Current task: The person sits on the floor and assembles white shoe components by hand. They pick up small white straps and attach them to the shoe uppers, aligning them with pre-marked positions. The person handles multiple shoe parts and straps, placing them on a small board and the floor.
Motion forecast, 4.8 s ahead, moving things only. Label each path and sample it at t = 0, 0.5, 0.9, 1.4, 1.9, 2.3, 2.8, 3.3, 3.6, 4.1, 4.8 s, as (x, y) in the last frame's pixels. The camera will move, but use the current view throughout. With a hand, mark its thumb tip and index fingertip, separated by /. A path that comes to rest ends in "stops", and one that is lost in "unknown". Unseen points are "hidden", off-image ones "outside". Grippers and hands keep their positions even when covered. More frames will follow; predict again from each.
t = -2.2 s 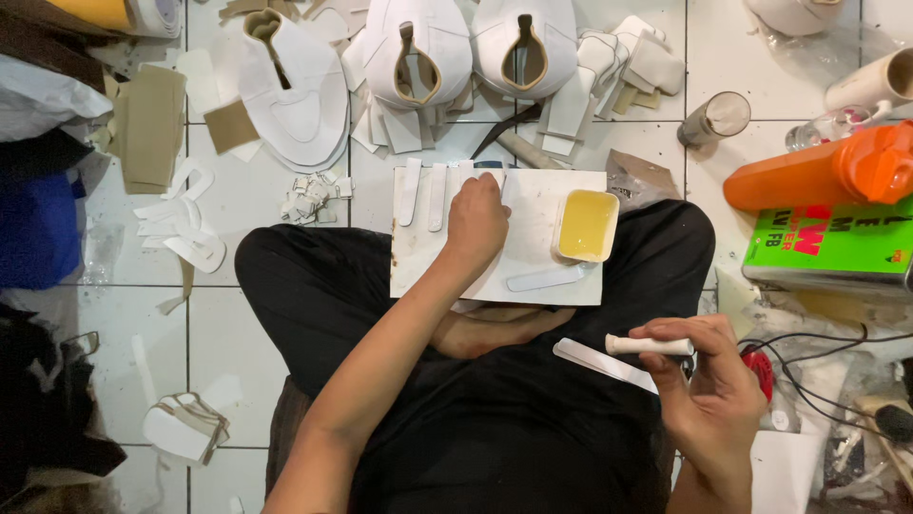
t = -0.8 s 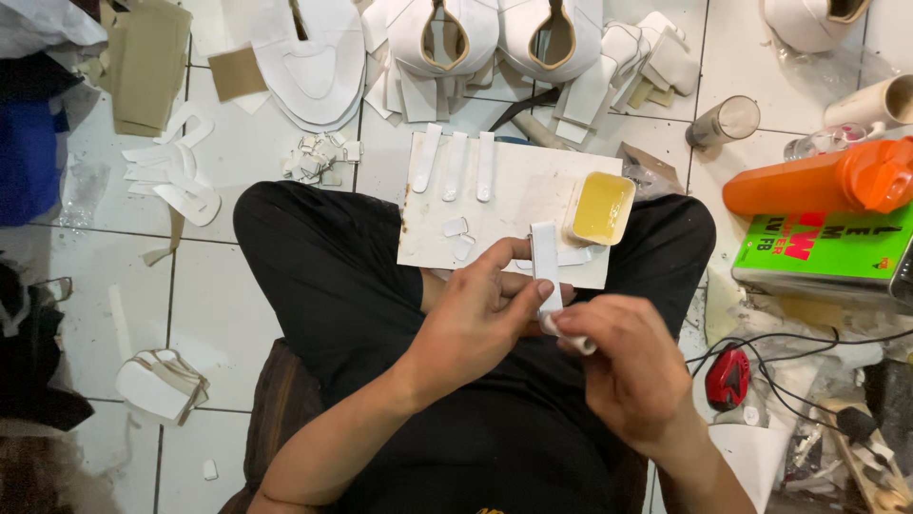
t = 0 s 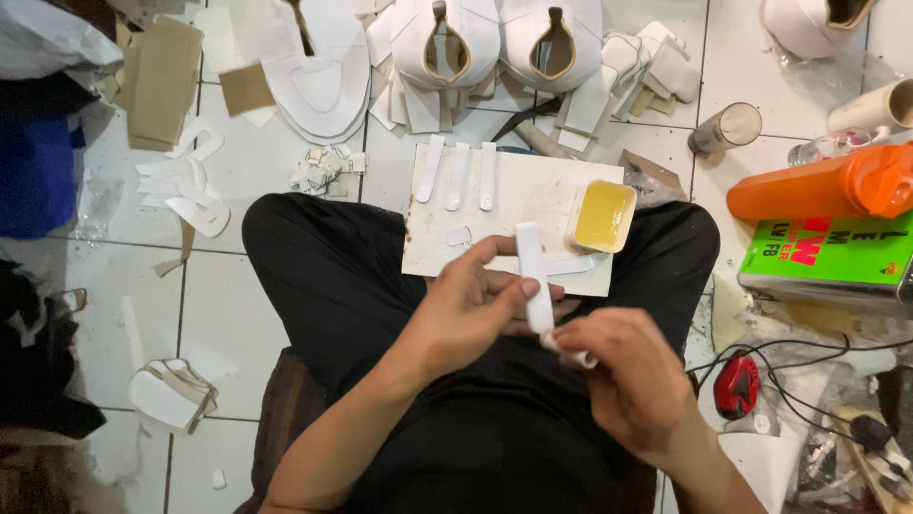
white strap: (534, 277) (529, 161) (518, 162) (515, 181) stops
small white stick tool: (569, 350) (651, 333) (682, 305) (775, 263) (736, 256) hidden hidden hidden hidden hidden hidden
bunch of white straps: (629, 345) (629, 345) (629, 345) (629, 345) (629, 345) (629, 345) (629, 345) (634, 363) (640, 345) (626, 314) (667, 272)
left hand: (534, 285)/(531, 260) (533, 173)/(529, 131) (504, 191)/(509, 170) (509, 202)/(509, 203) (539, 285)/(537, 272) (558, 285)/(563, 254) (539, 274)/(538, 261) (496, 309)/(505, 296) (400, 319)/(405, 303) (325, 284)/(327, 272) (319, 264)/(325, 259)
right hand: (579, 349)/(562, 345) (654, 330)/(653, 327) (682, 305)/(691, 297) (778, 276)/(795, 265) (724, 258)/(738, 261) (704, 260)/(711, 257) (732, 300)/(740, 299) (619, 384)/(627, 361) (642, 360)/(643, 331) (615, 352)/(629, 298) (610, 233)/(640, 149)

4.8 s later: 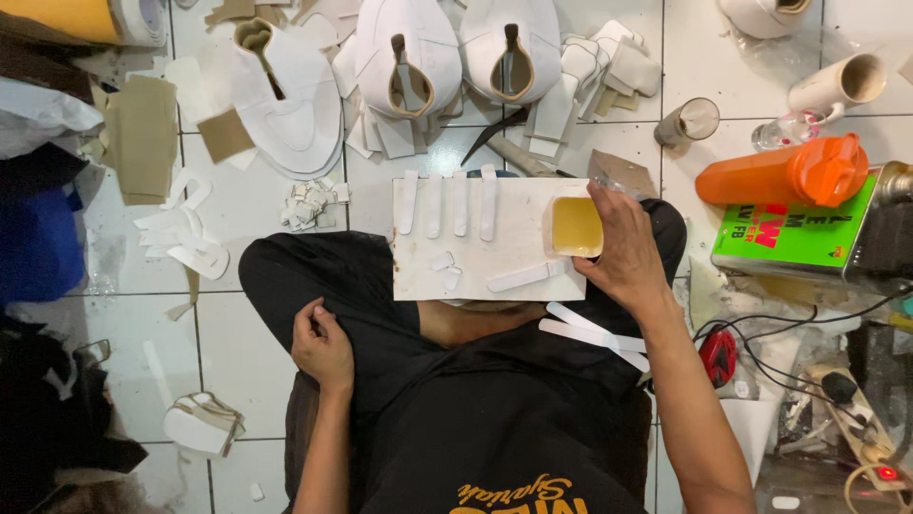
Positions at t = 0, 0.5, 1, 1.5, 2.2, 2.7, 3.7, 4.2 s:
white strap: (408, 201) (408, 201) (408, 201) (404, 205) (444, 302) (463, 316) (465, 341) (483, 348)
left hand: (315, 310)/(321, 303) (320, 305)/(327, 300) (345, 206)/(343, 199) (414, 179)/(401, 179) (458, 311)/(439, 274) (477, 339)/(460, 308) (467, 321)/(476, 327) (484, 331)/(511, 332)
right hand: (575, 255)/(591, 184) (566, 258)/(599, 179) (615, 242)/(624, 244) (550, 283)/(553, 282) (483, 302)/(476, 285) (480, 310)/(485, 315) (503, 319)/(505, 303) (478, 338)/(485, 316)

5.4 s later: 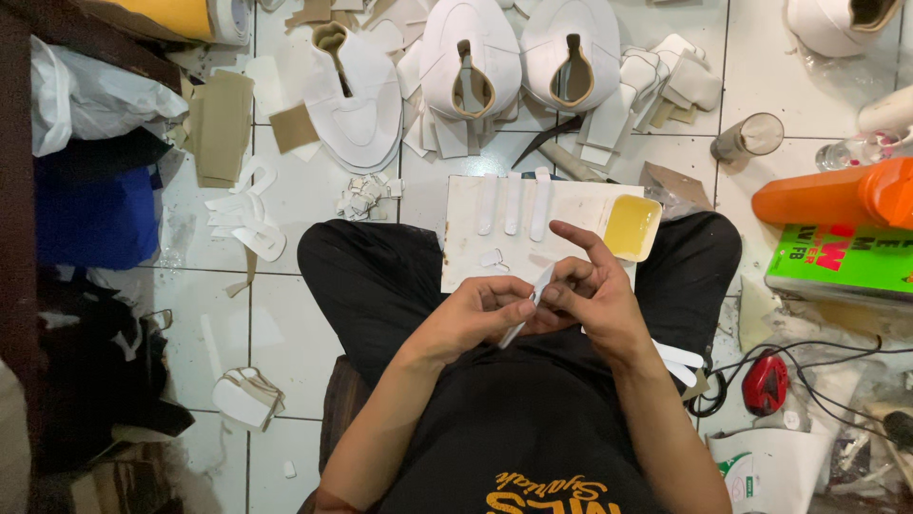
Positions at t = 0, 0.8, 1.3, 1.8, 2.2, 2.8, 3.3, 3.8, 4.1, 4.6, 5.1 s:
white shoe upper: (471, 57) (471, 57) (471, 57) (463, 3) (591, 202) (532, 261) (294, 267) (312, 270) (315, 276) (305, 276) (319, 288)
white strap: (526, 306) (458, 206) (456, 202) (456, 202) (456, 202) (456, 202) (456, 202) (456, 202) (456, 202) (456, 206) (432, 203)
left hand: (541, 306)/(548, 303) (455, 175)/(450, 174) (455, 126)/(438, 141) (413, 90)/(411, 116) (494, 321)/(472, 249) (500, 293)/(513, 281) (244, 316)/(265, 302) (262, 312)/(297, 307) (265, 314)/(294, 305) (266, 317)/(290, 285) (268, 317)/(307, 284)
right hand: (544, 290)/(559, 226) (561, 285)/(560, 267) (589, 269)/(572, 278) (614, 269)/(602, 251) (635, 260)/(605, 216) (606, 233)/(572, 229) (558, 204)/(564, 206) (498, 184)/(507, 183) (451, 168)/(475, 162) (444, 176)/(475, 167) (424, 168)/(440, 154)

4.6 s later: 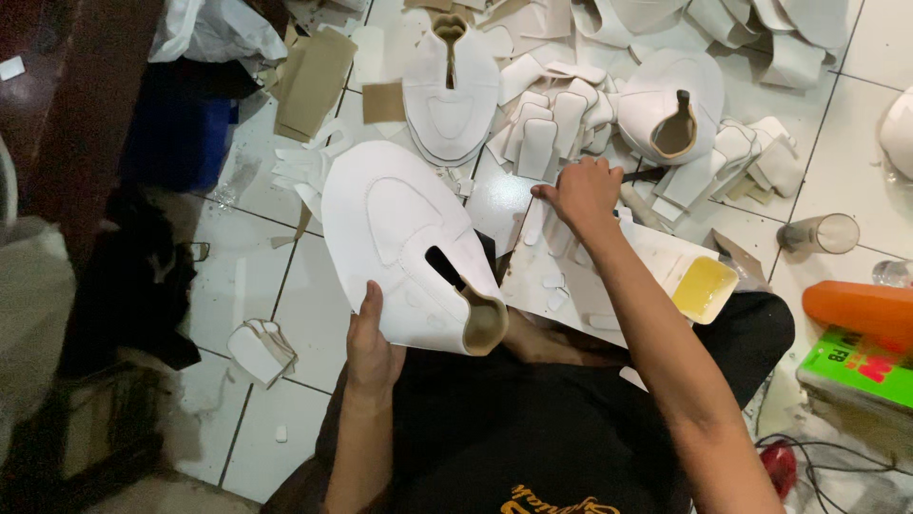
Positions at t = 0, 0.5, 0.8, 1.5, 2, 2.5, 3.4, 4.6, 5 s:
white shoe upper: (411, 250) (424, 267) (506, 296) (564, 339) (585, 354) (605, 351) (615, 358) (611, 366) (607, 365)
white strap: (535, 220) (532, 212) (646, 297) (644, 378) (627, 397) (620, 418) (630, 428) (626, 423) (626, 417)
left hand: (362, 280)/(387, 254) (368, 281)/(407, 258) (469, 291)/(492, 299) (528, 310)/(541, 340) (553, 341)/(558, 381) (563, 364)/(566, 397) (574, 370)/(559, 409) (576, 376)/(571, 409) (574, 368)/(573, 402)
right hand: (536, 189)/(566, 189) (543, 178)/(556, 168) (641, 294)/(646, 269) (651, 353)/(628, 343) (619, 423)/(624, 389) (619, 442)/(625, 414) (627, 450)/(638, 434) (624, 451)/(624, 427) (620, 442)/(618, 415)

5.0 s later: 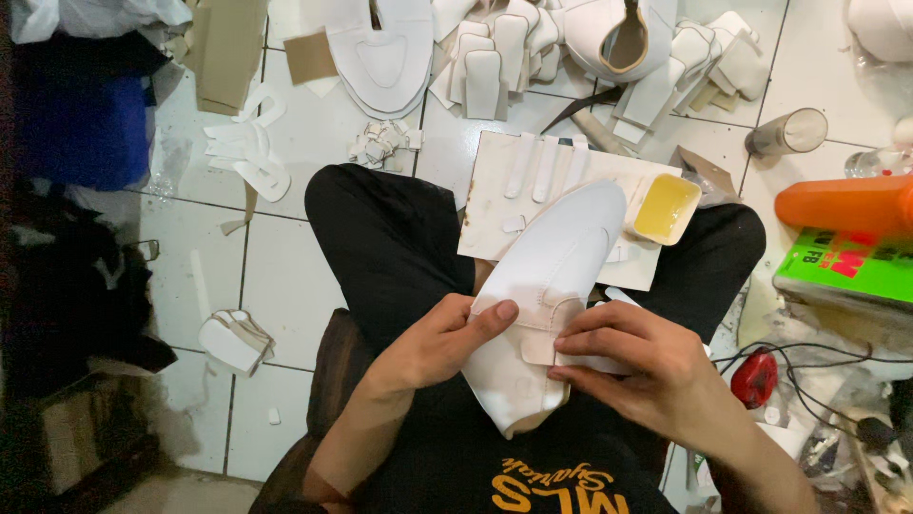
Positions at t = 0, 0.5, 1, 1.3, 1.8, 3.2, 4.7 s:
left hand: (511, 310)/(518, 346) (527, 357)/(540, 339) (519, 341)/(533, 343) (519, 353)/(536, 342) (502, 314)/(515, 346) (518, 334)/(531, 331) (516, 325)/(525, 329)

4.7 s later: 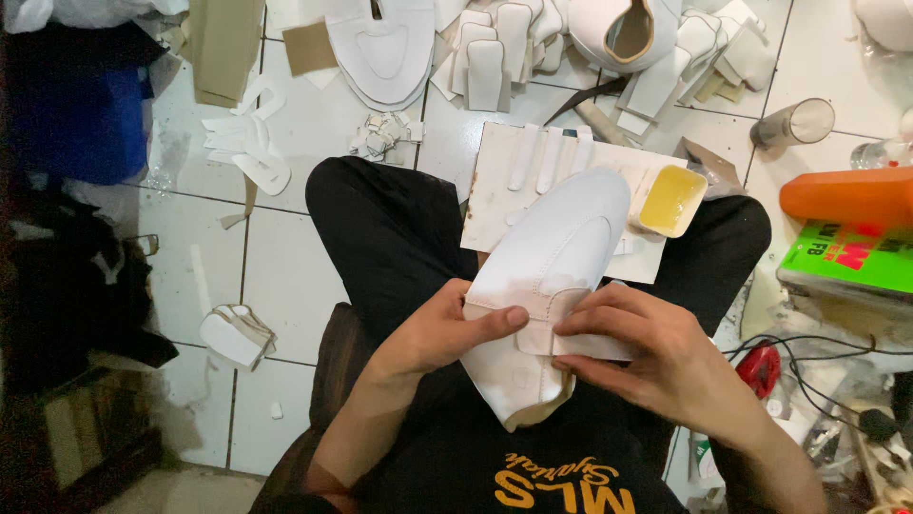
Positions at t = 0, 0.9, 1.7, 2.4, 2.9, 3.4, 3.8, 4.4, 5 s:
white shoe upper: (544, 293) (544, 295) (538, 299) (465, 235) (205, 218) (274, 200) (316, 221) (460, 234) (517, 273)
white strap: (573, 341) (572, 353) (569, 358) (499, 300) (257, 222) (297, 181) (339, 201) (504, 250) (554, 282)
white strap: (524, 157) (524, 157) (524, 157) (524, 157) (524, 157) (524, 157) (516, 162) (619, 283) (662, 344)
left hand: (521, 318)/(530, 322) (525, 353)/(538, 326) (533, 361)/(540, 327) (444, 308)/(440, 258) (206, 258)/(172, 236) (249, 247)/(256, 208) (290, 270)/(283, 224) (458, 298)/(465, 274) (516, 297)/(510, 293)
right hand: (562, 366)/(553, 334) (561, 379)/(552, 345) (557, 379)/(547, 347) (538, 338)/(537, 279) (524, 168)/(530, 157) (538, 136)/(548, 130) (508, 132)/(530, 129) (607, 275)/(629, 242) (659, 268)/(597, 276)

